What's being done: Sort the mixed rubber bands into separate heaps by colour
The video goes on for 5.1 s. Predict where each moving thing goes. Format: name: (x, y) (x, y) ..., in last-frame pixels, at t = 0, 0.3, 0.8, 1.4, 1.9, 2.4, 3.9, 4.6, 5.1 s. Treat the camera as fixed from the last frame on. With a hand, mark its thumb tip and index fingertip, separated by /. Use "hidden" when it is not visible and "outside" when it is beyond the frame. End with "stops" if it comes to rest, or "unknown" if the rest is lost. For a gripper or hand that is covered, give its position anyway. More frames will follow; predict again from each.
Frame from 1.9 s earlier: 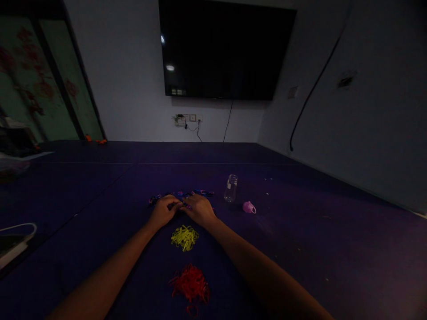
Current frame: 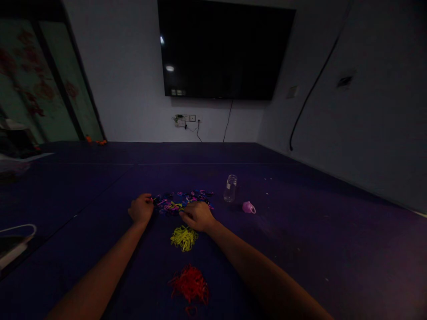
left hand: (150, 200)/(152, 197) (153, 197)/(156, 193) (173, 199)/(175, 195) (157, 196)/(162, 194) (170, 202)/(174, 204) (171, 204)/(175, 204) (169, 202)/(175, 202) (172, 202)/(177, 201) (180, 207)/(180, 204)
right hand: (180, 216)/(187, 219) (180, 215)/(188, 219) (184, 206)/(179, 199) (187, 206)/(186, 208) (185, 215)/(183, 220) (193, 202)/(189, 201) (193, 207)/(188, 209) (194, 204)/(184, 200) (188, 209)/(176, 209)

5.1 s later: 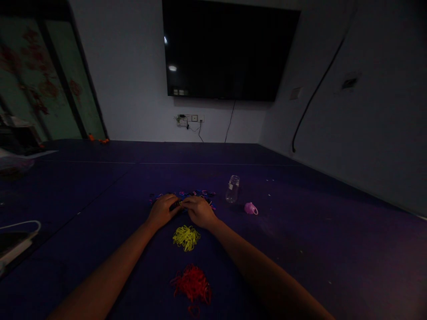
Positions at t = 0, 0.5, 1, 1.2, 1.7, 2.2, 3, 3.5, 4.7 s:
left hand: (182, 207)/(181, 203) (176, 205)/(180, 206) (176, 206)/(179, 207) (177, 205)/(180, 207) (174, 206)/(179, 208) (172, 208)/(182, 209) (172, 205)/(179, 206) (173, 204)/(180, 205) (180, 204)/(181, 206)
right hand: (190, 209)/(178, 208) (190, 213)/(186, 222) (190, 210)/(180, 207) (191, 209)/(180, 205) (189, 210)/(180, 207) (189, 212)/(180, 208) (191, 207)/(184, 207) (189, 210)/(181, 208) (187, 208)/(177, 207)

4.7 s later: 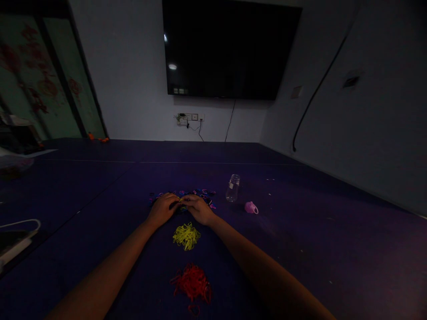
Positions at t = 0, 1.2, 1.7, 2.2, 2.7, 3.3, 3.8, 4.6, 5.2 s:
yellow rubber band: hidden (185, 204) (184, 204) (184, 205) (181, 222) hidden hidden hidden hidden
left hand: (180, 203)/(181, 205) (176, 203)/(178, 204) (180, 204)/(183, 207) (178, 202)/(180, 204) (166, 200)/(167, 200) (171, 200)/(174, 201) (175, 202)/(177, 204) (179, 207)/(181, 208) (180, 205)/(181, 207)
right hand: (187, 207)/(177, 206) (191, 200)/(182, 199) (184, 203)/(181, 201) (185, 202)/(183, 204) (179, 217)/(181, 220) (189, 212)/(180, 213) (190, 212)/(182, 213) (188, 211)/(179, 210) (188, 212)/(176, 209)

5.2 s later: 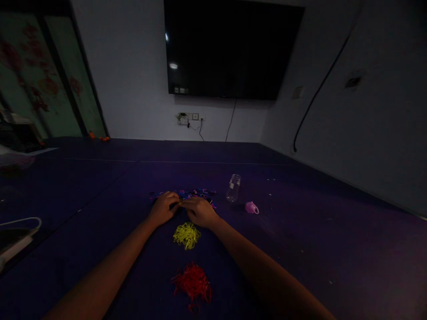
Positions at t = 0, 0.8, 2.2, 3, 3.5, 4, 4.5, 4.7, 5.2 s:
yellow rubber band: hidden hidden hidden (185, 201) (185, 211) hidden hidden hidden hidden
left hand: (180, 205)/(181, 207) (181, 204)/(184, 208) (172, 200)/(174, 202) (180, 199)/(182, 202) (170, 194)/(173, 196) (170, 192)/(173, 199) (172, 193)/(173, 204) (174, 193)/(172, 210) (174, 194)/(175, 202)
right hand: (188, 211)/(177, 208) (187, 208)/(182, 209) (185, 208)/(190, 214) (186, 204)/(181, 195) (186, 212)/(185, 214) (184, 207)/(189, 216) (184, 210)/(178, 207) (185, 210)/(179, 207) (187, 207)/(183, 205)

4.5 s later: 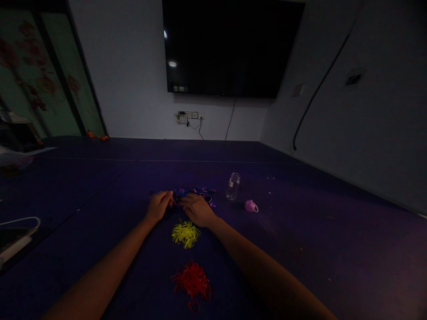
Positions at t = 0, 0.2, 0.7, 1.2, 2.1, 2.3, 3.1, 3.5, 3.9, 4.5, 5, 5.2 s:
left hand: (172, 192)/(172, 203) (173, 192)/(171, 209) (174, 193)/(175, 201) (171, 196)/(172, 205) (177, 202)/(180, 205) (178, 202)/(180, 205) (166, 195)/(168, 196) (174, 200)/(176, 199) (175, 201)/(180, 199) (168, 196)/(172, 195) (175, 201)/(176, 204) (174, 201)/(175, 203)
right hand: (184, 209)/(178, 206) (185, 209)/(179, 205) (187, 205)/(183, 204) (187, 204)/(183, 204) (187, 204)/(185, 207) (189, 202)/(186, 206) (192, 203)/(185, 206) (191, 203)/(186, 205) (190, 204)/(185, 206) (188, 206)/(179, 205) stops

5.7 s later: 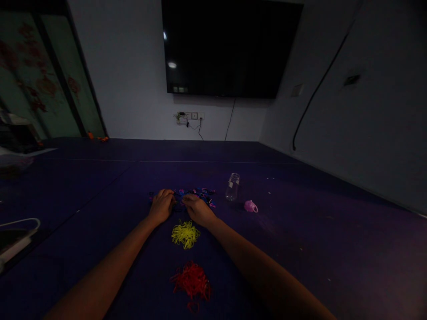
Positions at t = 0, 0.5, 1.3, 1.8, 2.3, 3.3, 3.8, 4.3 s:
left hand: (174, 201)/(175, 204) (179, 200)/(180, 204) (180, 200)/(181, 203) (170, 196)/(171, 200) (168, 196)/(173, 196) stops
right hand: (187, 206)/(178, 205) (184, 205)/(179, 201) (186, 202)/(182, 207) (180, 218)/(181, 220) (179, 208)/(178, 217) (176, 213)/(177, 222) (172, 214)/(172, 225) (181, 213)/(174, 221)

